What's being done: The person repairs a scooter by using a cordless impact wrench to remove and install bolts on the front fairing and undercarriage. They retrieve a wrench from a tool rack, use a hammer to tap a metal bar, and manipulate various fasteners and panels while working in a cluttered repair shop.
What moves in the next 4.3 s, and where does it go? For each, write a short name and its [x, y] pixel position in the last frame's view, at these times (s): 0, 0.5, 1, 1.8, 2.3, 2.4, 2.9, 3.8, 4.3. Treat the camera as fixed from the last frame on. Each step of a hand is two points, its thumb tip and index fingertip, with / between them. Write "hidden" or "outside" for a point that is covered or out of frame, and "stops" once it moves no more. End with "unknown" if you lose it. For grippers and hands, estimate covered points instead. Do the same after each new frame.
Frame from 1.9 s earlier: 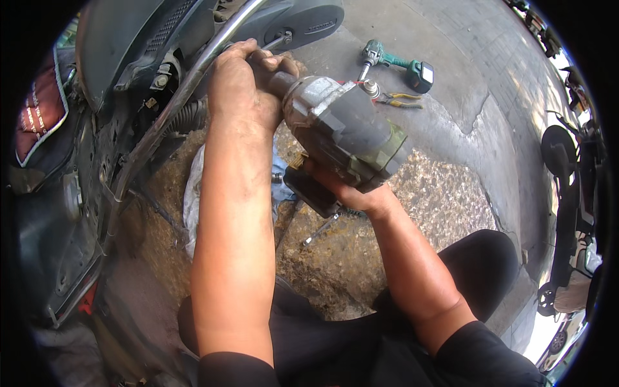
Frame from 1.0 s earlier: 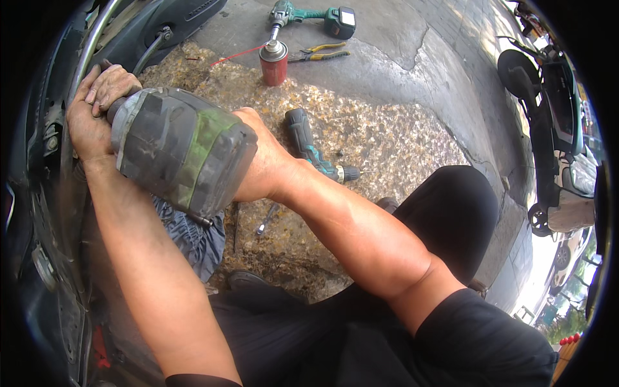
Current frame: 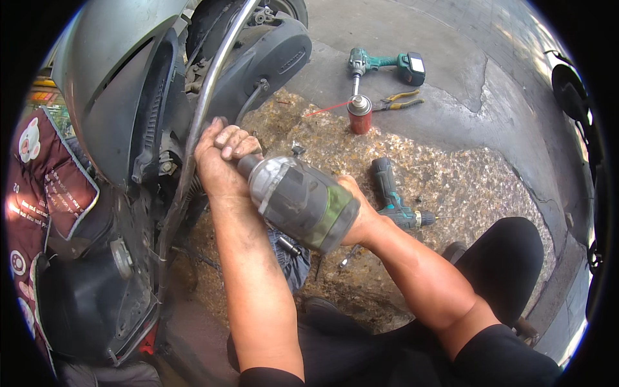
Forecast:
camouflage cordless impact wrench: [302, 203] [258, 225] [247, 248] [259, 233] [258, 232] [255, 226] [272, 225] [367, 246] [401, 248]
dark socket extension bar: [240, 158] [229, 143] [237, 132] [250, 119] [245, 118] [242, 120] [235, 146] [287, 190] [361, 223]
short dark socket: [220, 123] [217, 127] [227, 90] [239, 86] [235, 86] [233, 87] [220, 103] [232, 157] [221, 234]
left hand: [215, 117]/[215, 131] [233, 143]/[255, 150] [223, 155]/[256, 151] [233, 143]/[266, 138] [233, 139]/[262, 143] [218, 138]/[245, 139] [197, 131]/[207, 129] [255, 151]/[258, 150] [355, 193]/[351, 191]
right hand: [304, 227]/[299, 193] [291, 233]/[287, 201] [290, 237]/[283, 207] [298, 226]/[295, 200] [295, 227]/[291, 199] [296, 226]/[291, 192] [313, 231]/[302, 201] [359, 261]/[367, 237] [365, 257]/[371, 242]

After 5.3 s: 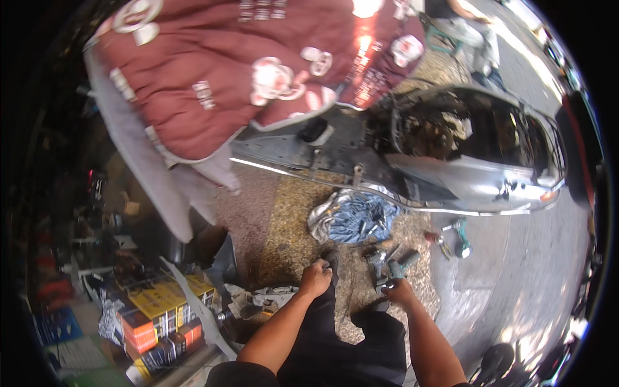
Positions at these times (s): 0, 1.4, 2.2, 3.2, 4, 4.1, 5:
short dark socket: [326, 266] hidden hidden [147, 53] hidden hidden hidden
left hand: [331, 269]/[327, 265] [149, 235]/[152, 234] [103, 167]/[104, 167] [148, 53]/[149, 54] outside outside outside
right hand: [381, 289]/[385, 286] [120, 174]/[126, 172] [154, 140]/[157, 142] [137, 142]/[137, 145] [137, 101]/[136, 103] [136, 100]/[135, 102] [155, 84]/[156, 88]

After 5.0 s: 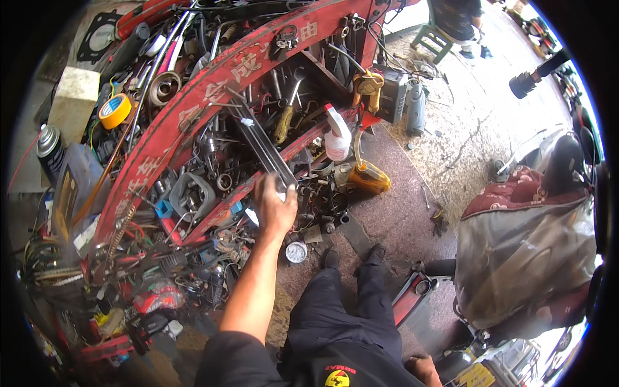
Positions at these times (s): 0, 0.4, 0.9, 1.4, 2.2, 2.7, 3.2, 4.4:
short dark socket: hidden [282, 207] [275, 230] [275, 213] hidden hidden hidden [418, 250]
yellow-handled ratchet wrench: [288, 111] [288, 111] [288, 111] [288, 111] [288, 111] [293, 102] [342, 227] [447, 271]
long flat metal bars: [261, 145] [263, 151] [263, 151] [263, 151] [246, 137] [248, 142] stops
left hand: [290, 187]/[277, 174] [292, 204]/[290, 202] [285, 226]/[281, 220] [286, 209]/[287, 208] [281, 162]/[263, 155] [304, 107]/[297, 116] [361, 264]/[350, 257] [421, 249]/[422, 250]
right hand: [408, 358]/[407, 357] [443, 327]/[442, 326] [447, 293]/[445, 294] [440, 293]/[438, 294] [437, 311]/[436, 310] [440, 320]/[439, 321] [403, 253]/[400, 245] [427, 262]/[426, 252]

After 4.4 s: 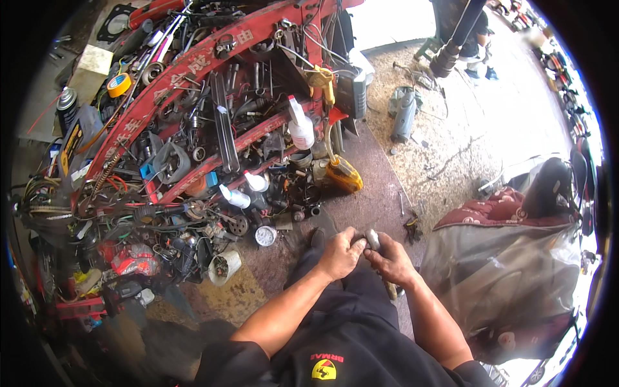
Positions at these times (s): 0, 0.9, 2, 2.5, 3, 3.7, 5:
short dark socket: [359, 239] [344, 266] [343, 341] hidden hidden [445, 375] hidden
yellow-handled ratchet wrench: [383, 263] [350, 311] outside outside outside outside [523, 311]
left hand: [362, 239]/[364, 240] [348, 272]/[346, 269] [340, 347]/[339, 339] [301, 350]/[298, 342] [320, 378]/[313, 376] [444, 380]/[442, 375] [515, 319]/[511, 315]
right hand: [366, 252]/[369, 243] [342, 299]/[351, 290] outside outside outside [470, 382]/[467, 382] [531, 299]/[528, 300]

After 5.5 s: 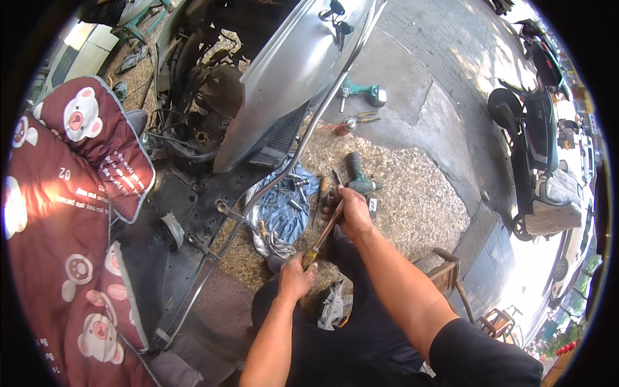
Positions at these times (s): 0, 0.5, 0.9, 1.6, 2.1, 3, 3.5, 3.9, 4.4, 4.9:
yellow-handled ratchet wrench: [323, 235] [300, 174] [298, 173] [297, 175] [299, 168] [298, 170] [302, 169] hidden hidden hidden
left hand: [314, 264]/[306, 259] [295, 197]/[289, 196] [290, 197]/[285, 195] [291, 198]/[284, 192] [295, 184]/[287, 174] [292, 187]/[284, 181] [299, 180]/[292, 173] [302, 180]/[294, 174] [304, 175]/[296, 171] [305, 173]/[302, 168]
right hand: [339, 187]/[332, 195] [317, 134]/[307, 137] [315, 133]/[304, 139] [322, 131]/[311, 132] [325, 128]/[313, 132] [316, 122]/[308, 124] [318, 126]/[311, 123] [322, 123]/[313, 121] [326, 121]/[316, 116] [330, 122]/[324, 117]

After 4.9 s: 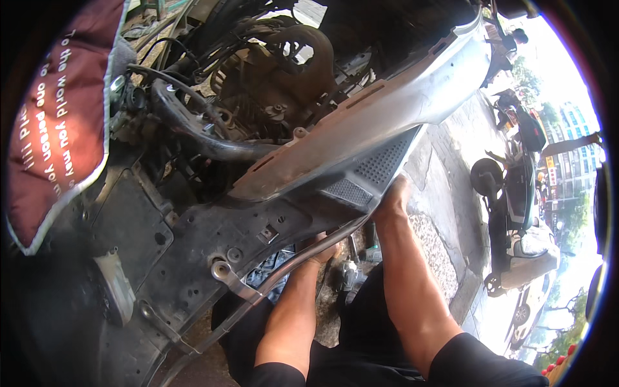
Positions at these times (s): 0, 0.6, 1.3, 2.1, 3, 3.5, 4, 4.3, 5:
yellow-handled ratchet wrench: hidden hidden [354, 228] hidden [366, 225] [342, 225] [345, 221] [347, 218] [344, 223]
left hand: [335, 231]/[332, 225] [337, 228]/[331, 219] [339, 276]/[321, 266] [332, 228]/[332, 223] [355, 277]/[339, 267] [326, 254]/[316, 249] [337, 225]/[334, 215] [331, 243]/[325, 244] [326, 249]/[318, 236]
right hand: [396, 167]/[385, 160] [397, 172]/[384, 168] [378, 163]/[372, 166] [392, 171]/[381, 167] [380, 164]/[370, 168] [375, 167]/[370, 166] [393, 166]/[381, 164] [386, 161]/[378, 161] [379, 168]/[371, 167]

